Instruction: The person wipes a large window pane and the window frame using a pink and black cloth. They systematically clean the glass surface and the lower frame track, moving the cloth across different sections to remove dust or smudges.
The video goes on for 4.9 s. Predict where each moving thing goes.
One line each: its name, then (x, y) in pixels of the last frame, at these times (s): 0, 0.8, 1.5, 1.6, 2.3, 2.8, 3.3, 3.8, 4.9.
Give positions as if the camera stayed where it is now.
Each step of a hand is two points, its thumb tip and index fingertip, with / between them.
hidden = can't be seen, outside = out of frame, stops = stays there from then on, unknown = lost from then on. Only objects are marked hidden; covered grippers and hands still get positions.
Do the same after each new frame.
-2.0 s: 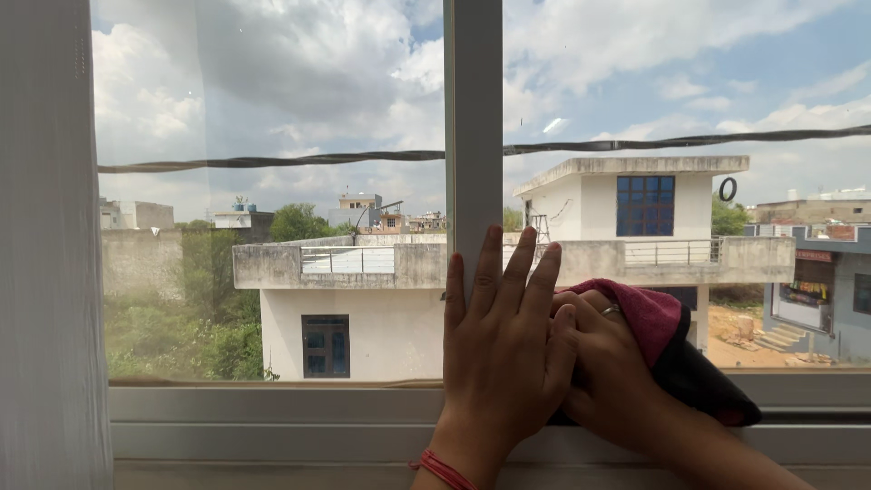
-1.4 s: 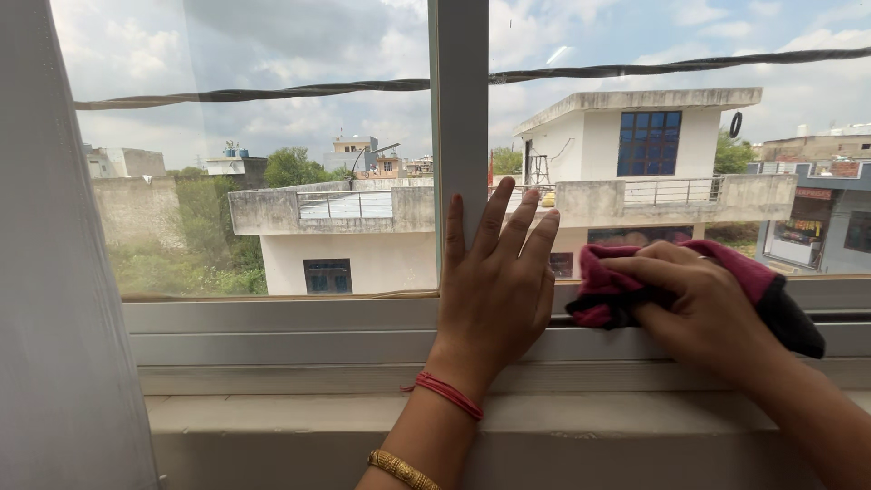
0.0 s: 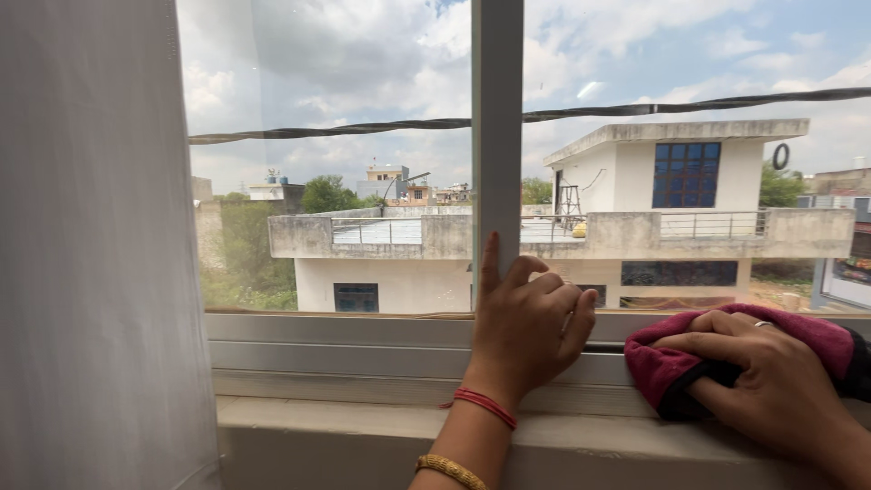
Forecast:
pink and black cloth: (742, 347) (682, 349) (698, 189) (661, 215) (617, 236) (678, 285) (680, 308) (652, 343) (695, 325)
left hand: (592, 294)/(573, 315) (533, 291)/(532, 263) (496, 276)/(459, 221) (498, 279)/(459, 223) (491, 280)/(453, 227) (491, 283)/(468, 230) (485, 291)/(492, 238) (492, 301)/(499, 244) (560, 315)/(557, 289)
right hand: (678, 379)/(669, 343) (620, 379)/(583, 345) (610, 193)/(615, 140) (566, 232)/(570, 181) (522, 250)/(527, 193) (622, 327)/(597, 300) (586, 314)/(569, 290) (550, 360)/(538, 342) (586, 340)/(575, 315)

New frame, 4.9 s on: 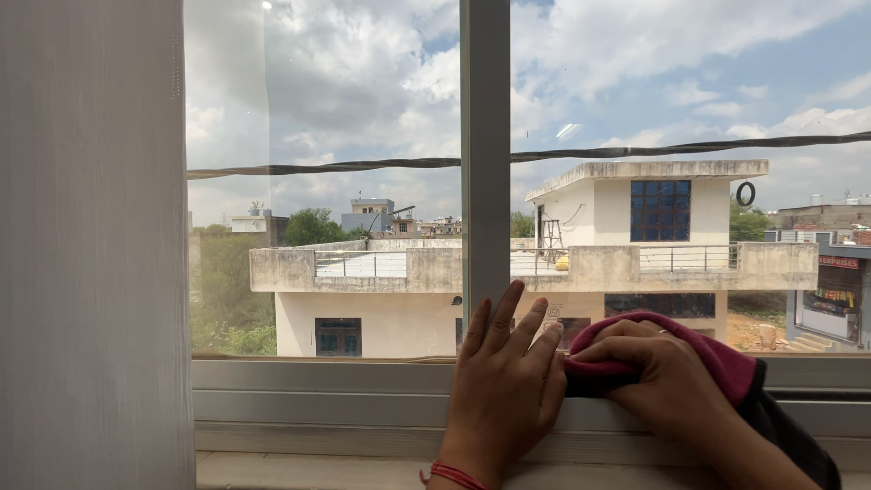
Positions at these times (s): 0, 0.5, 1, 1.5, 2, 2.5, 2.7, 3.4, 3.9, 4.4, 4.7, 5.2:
pink and black cloth: (697, 365) (741, 361) (700, 371) (846, 359) (767, 365) (854, 382) (835, 403) (862, 382) (862, 400) outside outside outside
left hand: (561, 358)/(555, 330) (568, 364)/(555, 333) (558, 367)/(561, 338) (616, 408)/(597, 401) (653, 396)/(634, 395) (652, 381)/(635, 389) (653, 383)/(636, 389) (668, 402)/(652, 409) (713, 403)/(697, 407) (761, 402)/(745, 407) (756, 408)/(731, 411) (765, 403)/(706, 404)
right hand: (586, 382)/(573, 356) (627, 381)/(621, 354) (589, 390)/(574, 360) (725, 372)/(720, 351) (656, 382)/(646, 354) (763, 369)/(756, 350) (698, 391)/(683, 362) (794, 375)/(790, 362) (735, 396)/(726, 380) (858, 363)/(853, 346) outside (782, 390)/(776, 362)

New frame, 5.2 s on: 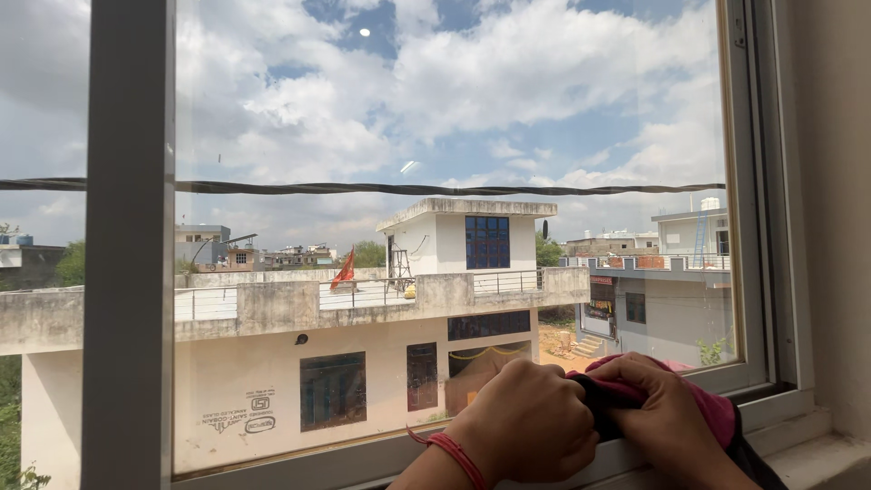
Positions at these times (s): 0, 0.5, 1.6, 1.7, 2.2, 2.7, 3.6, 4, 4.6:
pink and black cloth: (674, 397) (713, 371) (765, 364) (762, 368) (721, 373) (744, 364) (747, 386) (760, 385) (756, 335)
left hand: (590, 437)/(539, 445) (590, 435)/(562, 421) (598, 431)/(581, 434) (601, 427)/(594, 428) (639, 427)/(633, 421) (647, 435)/(652, 428) (663, 440)/(648, 412) (661, 443)/(644, 426) (658, 450)/(648, 414)
right hand: (596, 410)/(590, 383) (675, 362)/(681, 366) (727, 355)/(740, 355) (714, 358)/(730, 357) (681, 362)/(686, 361) (718, 358)/(729, 362) (710, 393)/(706, 390) (715, 382)/(706, 377) (707, 308)/(724, 277)

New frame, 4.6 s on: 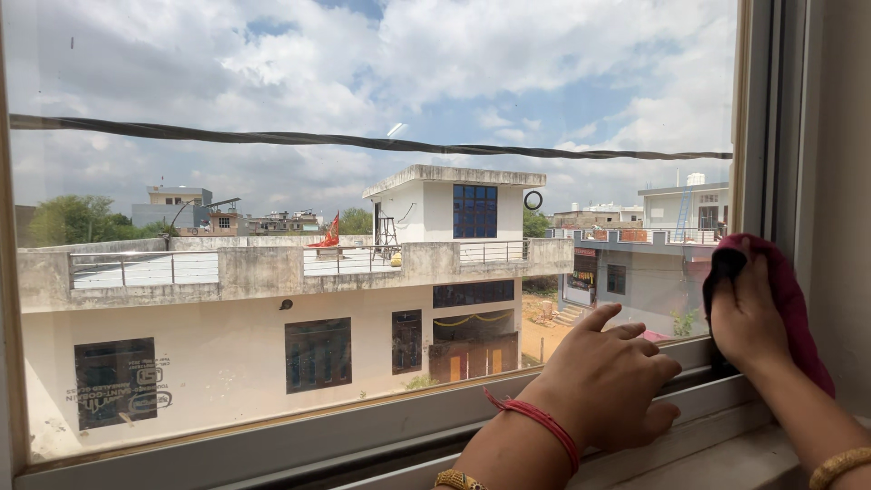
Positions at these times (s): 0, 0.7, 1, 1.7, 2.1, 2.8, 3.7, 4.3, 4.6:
pink and black cloth: (769, 299) (780, 352) (819, 245) (793, 309) (782, 346) (814, 307) (771, 412) (798, 385) (810, 385)
left hand: (670, 417)/(658, 380) (669, 420)/(659, 379) (669, 418)/(659, 379) (674, 421)/(659, 386) (670, 417)/(662, 388) (673, 428)/(664, 391) (657, 399)/(684, 356) (656, 398)/(690, 358) (662, 403)/(693, 367)
right hand: (719, 271)/(739, 239) (743, 336)/(753, 323) (797, 233)/(824, 211) (745, 318)/(780, 275) (778, 354)/(794, 351) (760, 317)/(820, 257) (704, 390)/(705, 349) (739, 350)/(786, 318) (749, 353)/(771, 326)

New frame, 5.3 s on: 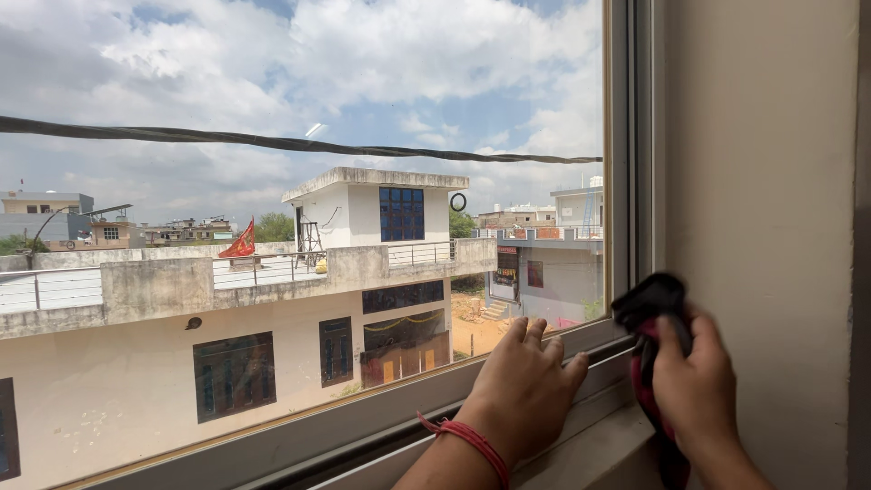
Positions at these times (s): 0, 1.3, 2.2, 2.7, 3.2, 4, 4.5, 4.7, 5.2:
pink and black cloth: (653, 340) (685, 358) (667, 285) (670, 349) (629, 378) (619, 361) (633, 351) (619, 361) (647, 343)
left hand: (567, 388)/(580, 350) (573, 406)/(573, 365) (571, 403)/(571, 371) (567, 401)/(567, 368) (571, 408)/(567, 355) (554, 405)/(546, 347) (562, 401)/(551, 343) (562, 398)/(549, 343) (557, 409)/(543, 351)
right hand: (663, 314)/(678, 297) (639, 343)/(656, 349) (605, 275)/(629, 235) (627, 341)/(647, 326) (601, 382)/(614, 385) (595, 344)/(612, 319) (611, 334)/(619, 320) (591, 347)/(598, 325) (628, 332)/(628, 322)

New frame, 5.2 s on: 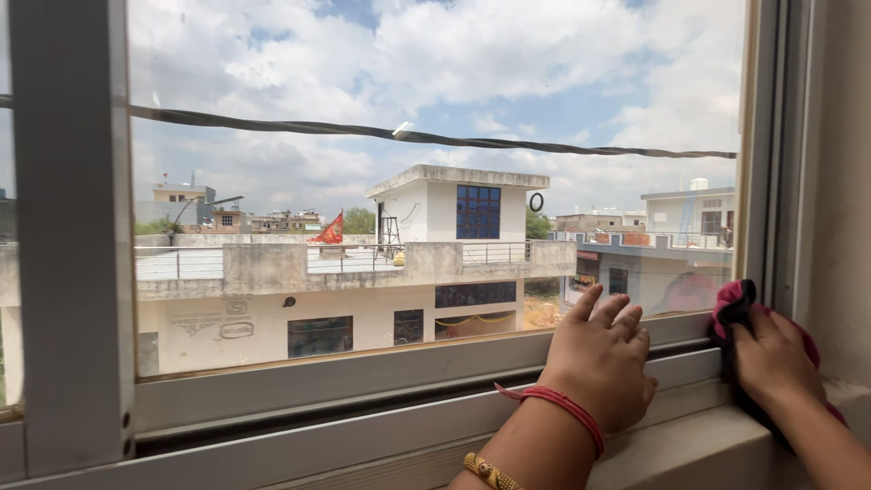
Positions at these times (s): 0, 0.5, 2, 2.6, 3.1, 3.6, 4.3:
pink and black cloth: (755, 333) (753, 330) (721, 337) (730, 330) (700, 352) (708, 344) (679, 357)
left hand: (655, 380)/(640, 324) (638, 369)/(631, 327) (635, 376)/(628, 339) (627, 373)/(625, 327) (632, 373)/(632, 304) (654, 385)/(633, 308) (650, 392)/(615, 311)
right hand: (733, 320)/(733, 310) (733, 319)/(739, 308) (693, 323)/(700, 309) (704, 312)/(712, 297) (660, 337)/(673, 316) (677, 323)/(684, 304) (639, 361)/(656, 329)

